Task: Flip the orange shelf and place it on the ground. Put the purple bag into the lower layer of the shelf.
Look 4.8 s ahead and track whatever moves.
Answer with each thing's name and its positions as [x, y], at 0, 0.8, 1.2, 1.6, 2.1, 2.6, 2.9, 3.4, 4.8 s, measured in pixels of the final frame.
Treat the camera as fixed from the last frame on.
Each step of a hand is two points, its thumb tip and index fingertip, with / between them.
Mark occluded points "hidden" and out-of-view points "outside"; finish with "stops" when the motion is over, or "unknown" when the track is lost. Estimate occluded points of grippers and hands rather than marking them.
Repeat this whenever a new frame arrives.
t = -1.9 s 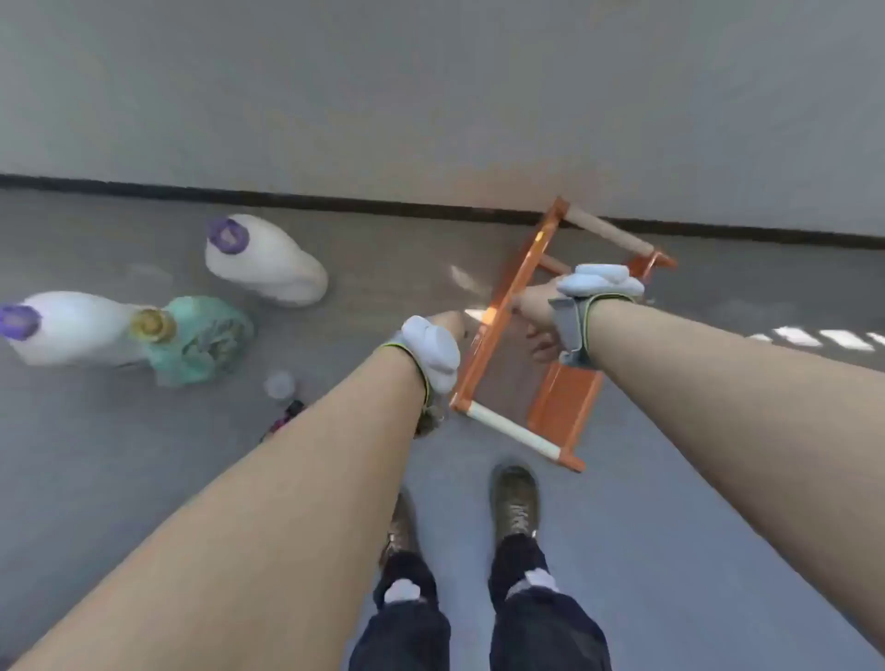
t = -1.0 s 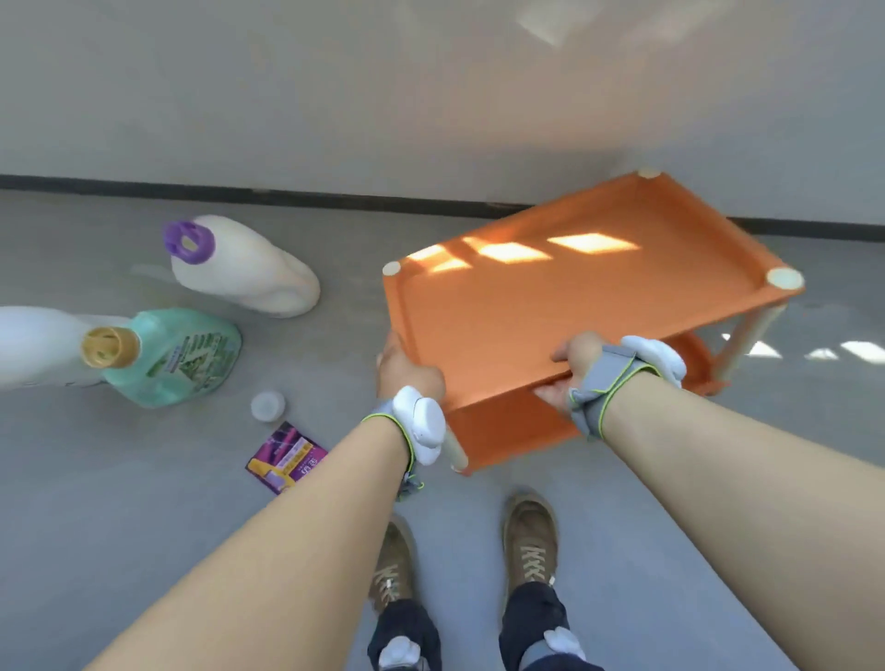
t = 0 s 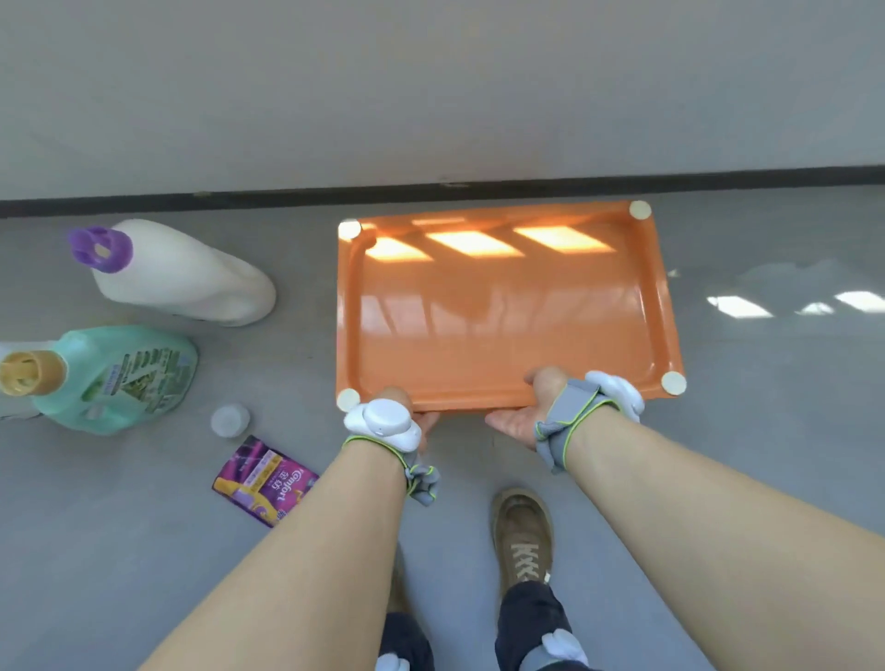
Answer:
orange two-tier shelf: [505, 307] [499, 223] [490, 205] stops
purple refill bag: [267, 483] [267, 483] [267, 483] [267, 483] [267, 483] [267, 483] [279, 526] [257, 465] [388, 370]
left hand: [424, 388]/[415, 395] [418, 329]/[419, 319] [340, 428]/[349, 394] [264, 465]/[266, 449] [241, 439]/[230, 417] [244, 430]/[210, 405] [275, 468]/[274, 428] [273, 418]/[284, 420] [420, 335]/[420, 304]
right hand: [523, 384]/[510, 391] [586, 314]/[579, 302] [435, 444]/[432, 438] [309, 449]/[310, 424] [254, 435]/[262, 402] [253, 486]/[286, 459] [307, 469]/[310, 468] [257, 399]/[284, 379] [434, 355]/[438, 314]

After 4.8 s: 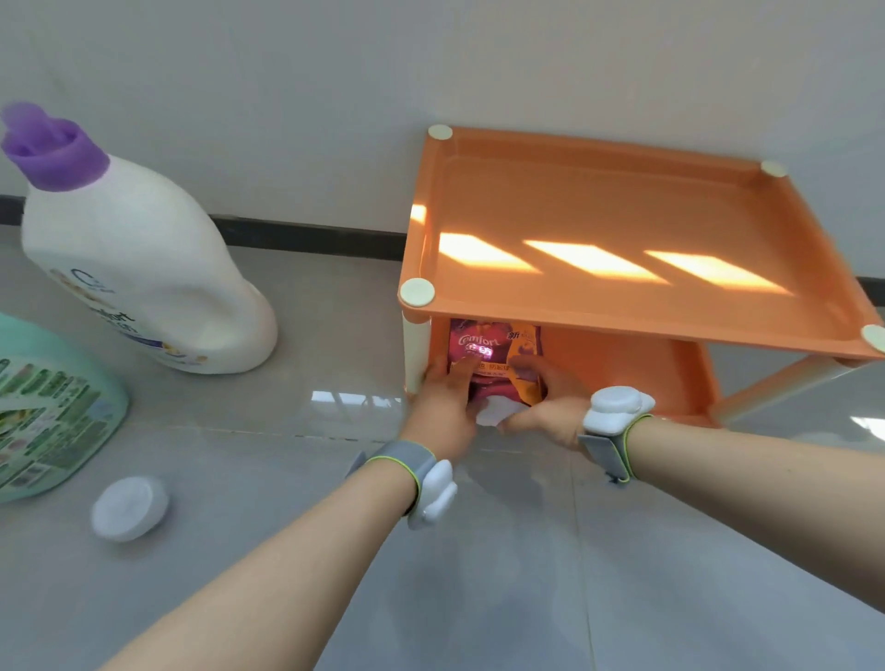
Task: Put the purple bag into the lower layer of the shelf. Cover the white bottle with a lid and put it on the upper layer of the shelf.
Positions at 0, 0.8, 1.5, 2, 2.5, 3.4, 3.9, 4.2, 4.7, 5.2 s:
purple refill bag: [495, 362] [469, 341] stops
white bottle with purple neck: [145, 263] [145, 263] [161, 272] [175, 331] [202, 363] [164, 376] [160, 380] [155, 380] [146, 379] [166, 351]
translucent white lid: [129, 508] [129, 508] [136, 451] outside [47, 187] [31, 190] [41, 194] [26, 194] [14, 209] [109, 210]
left hand: [479, 397]/[480, 355] [388, 465]/[408, 451] [136, 475]/[136, 428] outside [136, 233]/[102, 130] [96, 206]/[111, 156] [127, 223]/[90, 166] [113, 234]/[66, 184] [87, 259]/[140, 181] [246, 460]/[262, 408]
right hand: [501, 428]/[505, 370] [436, 468]/[440, 444] [166, 326]/[247, 262] [199, 384]/[209, 306] [206, 430]/[236, 337] [66, 289]/[135, 235] [65, 292]/[135, 247] [70, 290]/[137, 249] [66, 291]/[125, 231] [213, 424]/[243, 371]

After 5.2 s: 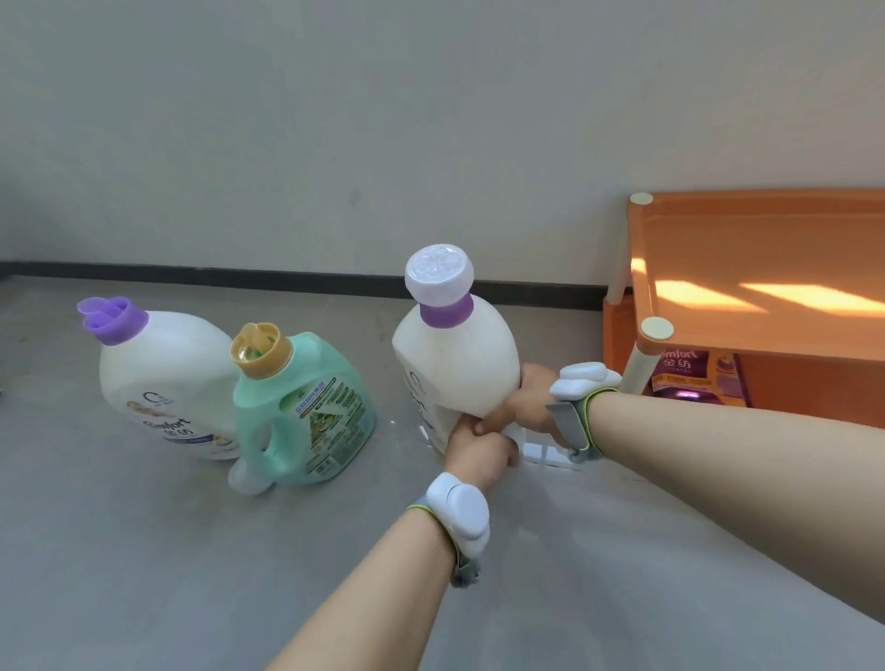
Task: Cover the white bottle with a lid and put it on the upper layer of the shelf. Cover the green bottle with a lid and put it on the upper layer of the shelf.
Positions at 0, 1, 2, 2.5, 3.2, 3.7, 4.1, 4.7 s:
white bottle with purple neck: [459, 371] outside outside [604, 243] stops
green bottle with gold neck: [304, 408] [304, 408] [304, 408] [304, 408] [242, 427] [299, 420] [316, 409] [349, 419]
translucent white lid: [438, 274] outside outside hidden hidden hidden hidden hidden
translucent white lid: [249, 477] [249, 477] [249, 477] [249, 477] hidden hidden [272, 430] [315, 318]
left hand: [517, 459]/[515, 422] [779, 173]/[688, 65] [708, 297]/[707, 238] [325, 488]/[326, 486] [248, 476]/[291, 452] [261, 493]/[266, 450] [292, 445]/[265, 424] [339, 333]/[323, 308]
right hand: [482, 430]/[488, 393] [678, 115]/[710, 89] [720, 272]/[813, 273] [357, 420]/[359, 408] [266, 452]/[322, 433] [339, 426]/[371, 398] [340, 424]/[370, 391] [361, 431]/[407, 396]

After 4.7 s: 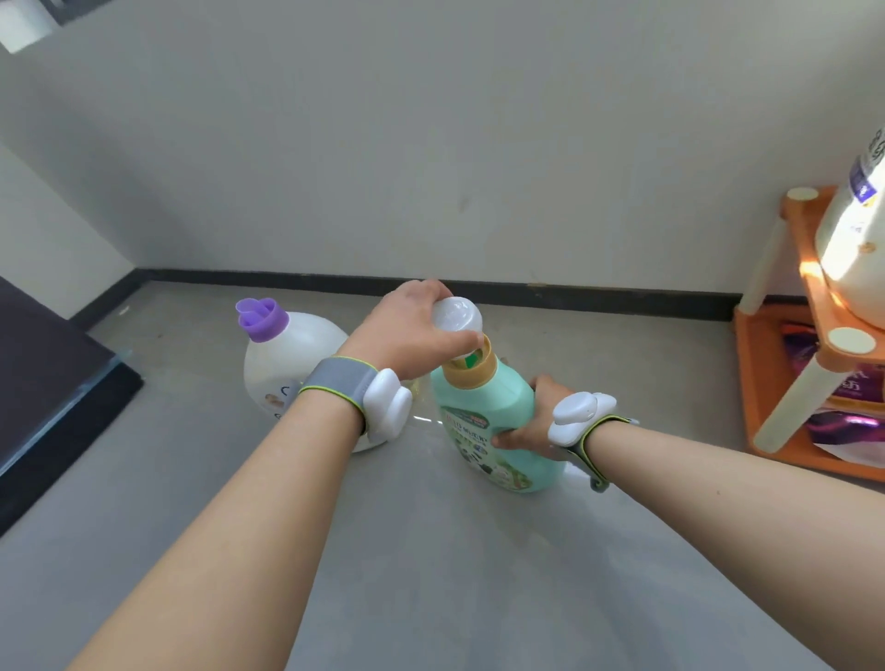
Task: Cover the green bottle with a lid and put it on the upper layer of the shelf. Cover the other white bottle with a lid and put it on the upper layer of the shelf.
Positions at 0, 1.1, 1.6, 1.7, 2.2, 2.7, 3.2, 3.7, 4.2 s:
white bottle with purple neck: [295, 367] [295, 367] [295, 367] [295, 367] [295, 367] [295, 367] [295, 367] [295, 367] [314, 380]
translucent white lid: [456, 318] [468, 330] [472, 328] [470, 331] [470, 327] [474, 328] [389, 292] [221, 292] [243, 286]
left hand: [481, 333]/[458, 308] [491, 337]/[489, 301] [497, 337]/[504, 308] [478, 344]/[497, 324] [505, 339]/[501, 299] [493, 342]/[519, 302] [393, 273]/[372, 281] [232, 280]/[210, 275] [261, 288]/[236, 275]
right hand: [488, 436]/[528, 402] [497, 431]/[513, 397] [498, 429]/[511, 397] [496, 430]/[512, 396] [496, 431]/[511, 396] [499, 427]/[515, 395] [524, 497]/[558, 498] [301, 374]/[331, 315] [297, 391]/[335, 345]

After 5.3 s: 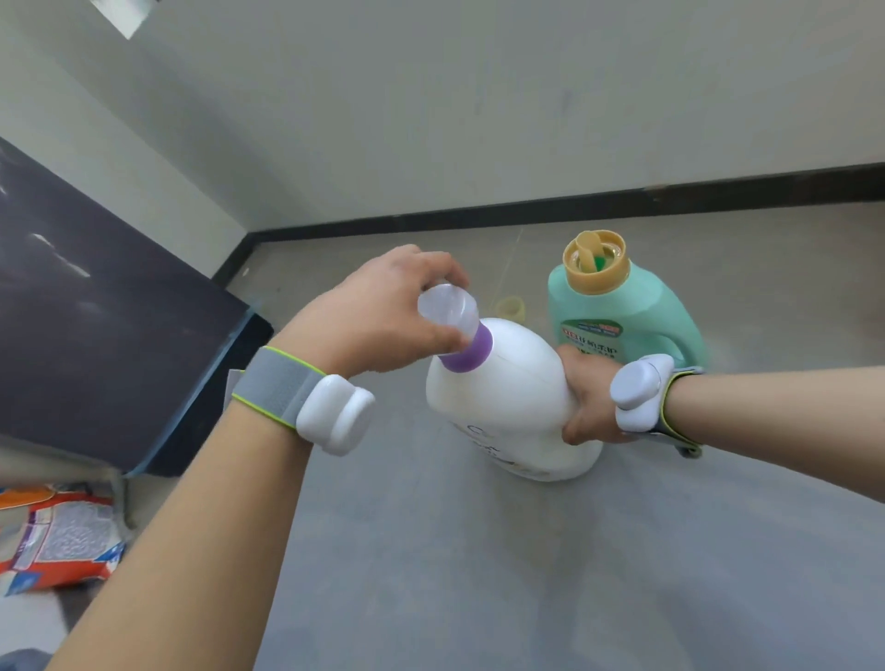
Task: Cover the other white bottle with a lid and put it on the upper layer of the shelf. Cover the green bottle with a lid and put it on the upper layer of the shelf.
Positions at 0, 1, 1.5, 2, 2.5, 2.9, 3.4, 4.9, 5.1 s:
white bottle with purple neck: [512, 398] [512, 399] [506, 393] [448, 394] hidden hidden outside outside outside
translucent white lid: [448, 313] [449, 319] [441, 321] [355, 309] hidden hidden hidden hidden hidden
left hand: [471, 329]/[469, 292] [475, 335]/[484, 292] [519, 488]/[503, 451] [579, 530]/[567, 512] unknown
right hand: [571, 427]/[564, 385] [570, 430]/[565, 382] [538, 465]/[541, 423] [489, 492]/[497, 457] unknown

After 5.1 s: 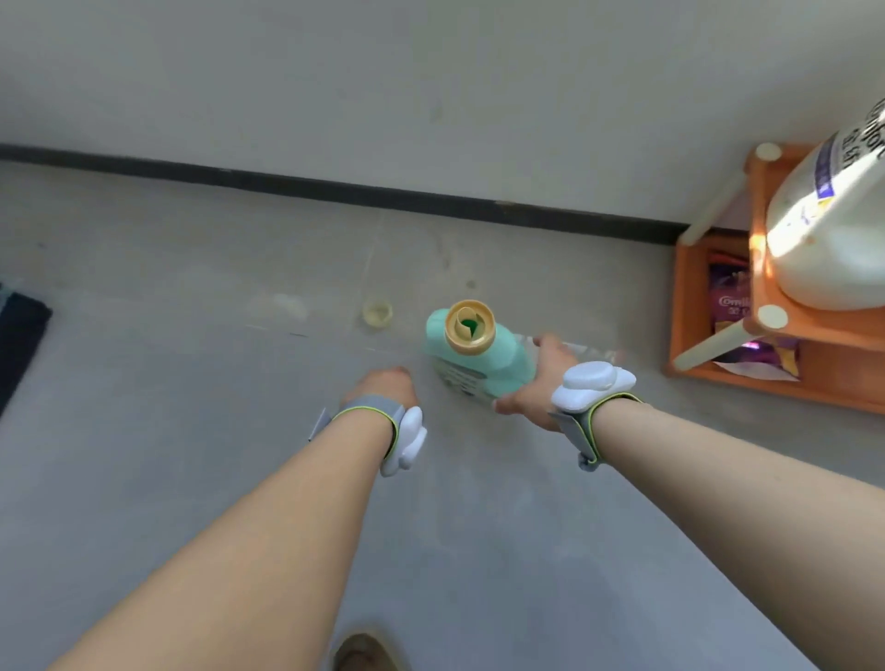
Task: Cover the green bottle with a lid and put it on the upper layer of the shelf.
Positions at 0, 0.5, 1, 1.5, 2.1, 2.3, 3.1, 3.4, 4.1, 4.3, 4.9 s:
green bottle with gold neck: [481, 356] [495, 326] [530, 316] [534, 312] [560, 330] [560, 330] [557, 329] [556, 328] [551, 333] [548, 329] [560, 306]
small translucent yellow lid: [376, 314] [396, 283] [423, 242] [458, 187] [557, 231] [555, 232] [553, 238] [548, 231] [537, 246] [539, 241] [611, 210]
left hand: [390, 415]/[395, 408] [370, 327]/[390, 279] [388, 324]/[393, 292] [474, 190]/[450, 165] [582, 240]/[558, 212] [583, 245]/[572, 215] [557, 230]/[570, 221] [560, 232]/[575, 208] [566, 235]/[514, 244] [568, 229]/[544, 224] [594, 344]/[571, 316]
right hand: [493, 403]/[531, 352] [494, 334]/[509, 303] [506, 310]/[539, 289] [508, 300]/[543, 282] [548, 327]/[581, 304] [546, 327]/[581, 305] [543, 324]/[577, 301] [541, 330]/[573, 302] [534, 337]/[567, 309] [532, 329]/[568, 309] [554, 303]/[572, 313]

